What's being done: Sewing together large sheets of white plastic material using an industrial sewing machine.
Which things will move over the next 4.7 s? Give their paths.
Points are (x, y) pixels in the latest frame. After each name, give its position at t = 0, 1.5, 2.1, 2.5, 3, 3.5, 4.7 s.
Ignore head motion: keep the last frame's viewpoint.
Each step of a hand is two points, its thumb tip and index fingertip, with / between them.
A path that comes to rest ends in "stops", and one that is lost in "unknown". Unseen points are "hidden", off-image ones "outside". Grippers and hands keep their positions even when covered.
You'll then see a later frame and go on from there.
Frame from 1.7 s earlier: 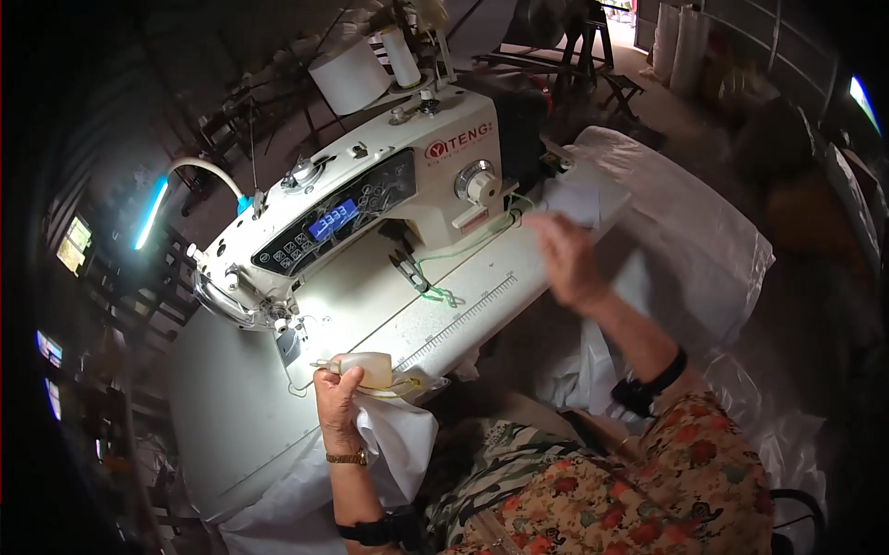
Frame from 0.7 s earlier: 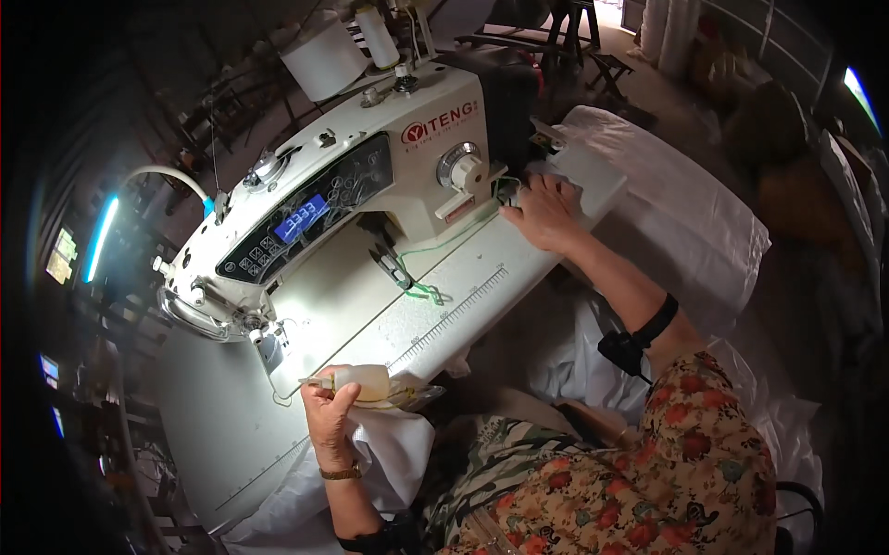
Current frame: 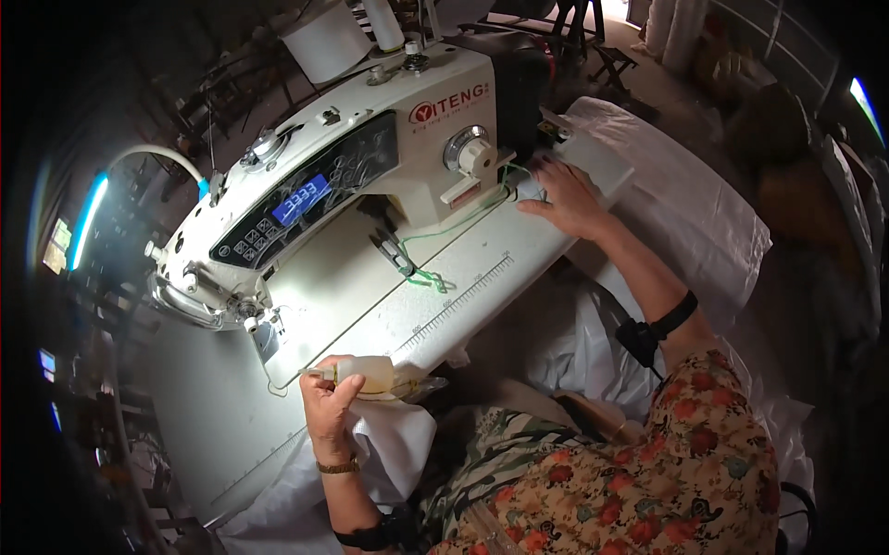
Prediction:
small translucent oil bottle: (364, 373) (330, 324) (312, 325) (286, 265) (283, 262) (280, 264) (344, 283)
large white woven plastic sack: (311, 488) (292, 550) (273, 548) (278, 538) (277, 532) (277, 531) (296, 539)
left hand: (356, 375)/(353, 364) (282, 350)/(287, 353) (284, 359)/(288, 348) (276, 317)/(286, 312) (277, 313)/(285, 305) (275, 314)/(284, 306) (321, 318)/(331, 320)
right hand: (521, 206)/(533, 170) (329, 336)/(332, 315) (308, 343)/(304, 311) (277, 285)/(287, 245) (274, 280)/(283, 246) (272, 279)/(279, 248) (340, 287)/(348, 268)

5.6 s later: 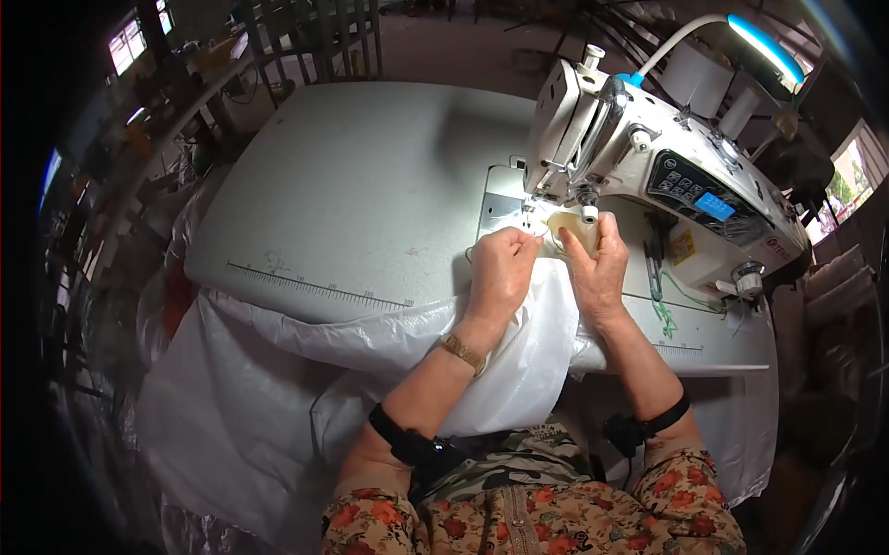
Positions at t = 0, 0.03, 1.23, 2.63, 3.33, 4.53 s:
small translucent oil bottle: (575, 230) (575, 230) (571, 231) (595, 255) (627, 315) (755, 364)
large white woven plastic sack: (313, 388) (312, 388) (307, 396) (305, 407) (312, 428) (391, 357)
left hand: (539, 239)/(535, 250) (539, 239)/(535, 250) (536, 239)/(532, 248) (521, 222)/(525, 225) (533, 229)/(548, 236) (509, 240)/(507, 249)
right hand: (563, 229)/(584, 227) (562, 229)/(584, 227) (558, 231)/(578, 225) (574, 256)/(594, 246) (587, 309)/(625, 298) (749, 364)/(746, 352)

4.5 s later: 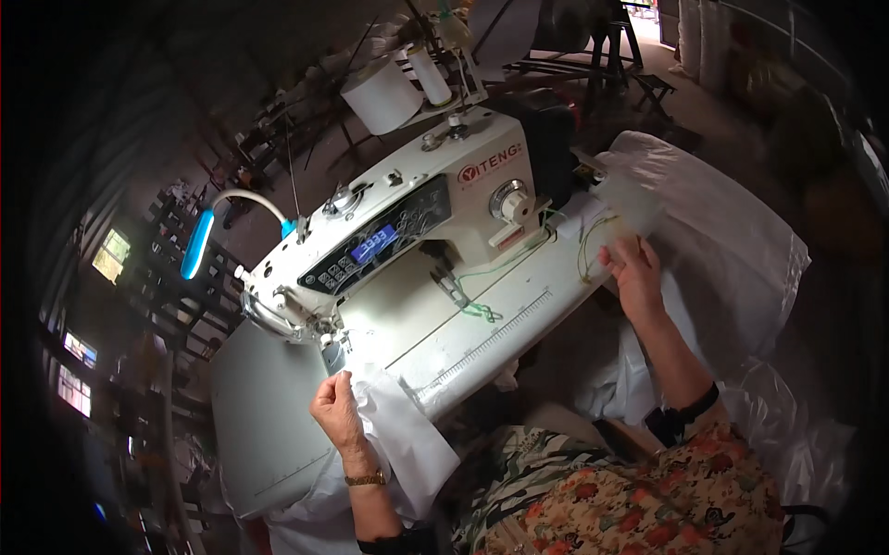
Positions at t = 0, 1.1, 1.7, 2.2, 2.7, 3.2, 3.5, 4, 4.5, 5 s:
small translucent oil bottle: (622, 236) (418, 269) (408, 262) stops
large white woven plastic sack: (340, 486) (347, 498) (344, 495) (327, 520) (380, 520) (395, 518) (395, 513) (366, 540) (364, 549) outside
white plastic sheet: hidden hidden hidden hidden (630, 372) (631, 375) (610, 372) (580, 420) (591, 385) (439, 500)
left hand: (343, 372)/(350, 377) (349, 374)/(363, 387) (352, 374)/(365, 386) (365, 397)/(363, 407) (484, 464)/(471, 459) (502, 457)/(490, 458) (509, 491)/(502, 488) (501, 499)/(526, 469) (534, 494)/(545, 483) (570, 522)/(562, 512)
right hand: (622, 239)/(615, 230) (410, 281)/(410, 258) (407, 310)/(407, 301) (409, 420)/(407, 420) (518, 441)/(520, 437) (630, 363)/(642, 364) (612, 357)/(623, 362) (529, 538)/(544, 526) (609, 367)/(627, 340) (429, 524)/(394, 513)

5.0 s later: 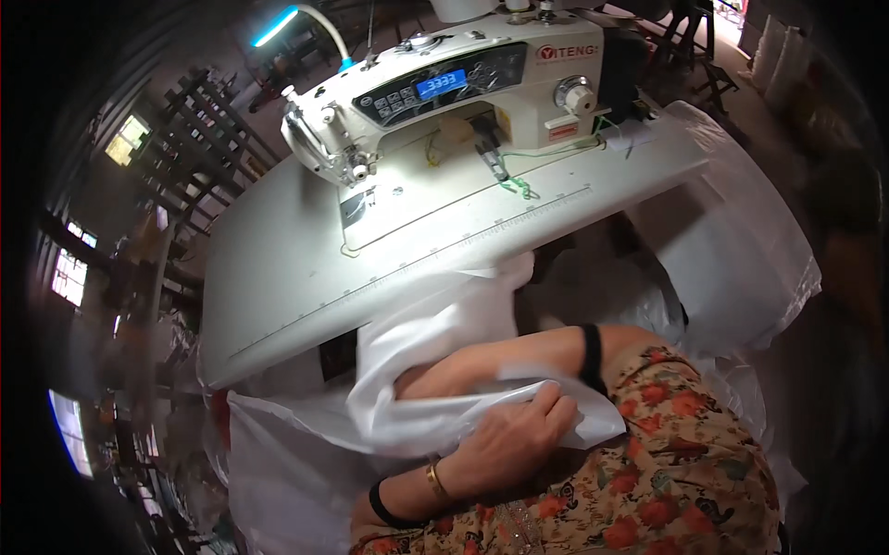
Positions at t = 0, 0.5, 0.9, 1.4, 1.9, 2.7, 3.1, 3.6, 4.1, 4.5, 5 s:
large white woven plastic sack: (299, 465) (267, 489) (276, 498) (259, 488) (262, 489) (287, 496) (291, 499) (290, 502) (279, 501) (268, 495) (357, 466)
white plastic sheet: (444, 354) (303, 368) (321, 359) (330, 340) (326, 358) (321, 425) (327, 418) (320, 418) (302, 419) (293, 419) (353, 351)
left hand: (563, 429)/(558, 414) (283, 373)/(282, 356) (311, 317)/(303, 320) (361, 311)/(312, 291) (572, 523)/(616, 494) (443, 336)/(415, 339) (458, 324)/(453, 315) (444, 310)/(433, 315) (416, 323)/(392, 339) (405, 303)/(373, 267) (272, 313)/(263, 322)
right hand: (411, 404)/(376, 385) (425, 345)/(391, 326) (456, 307)/(451, 304) (451, 222)/(443, 222) (366, 256)/(359, 250) (460, 311)/(451, 321) (445, 308)/(443, 311) (463, 311)/(453, 314) (460, 282)/(458, 292) (448, 278)/(440, 271) (404, 333)/(396, 333)

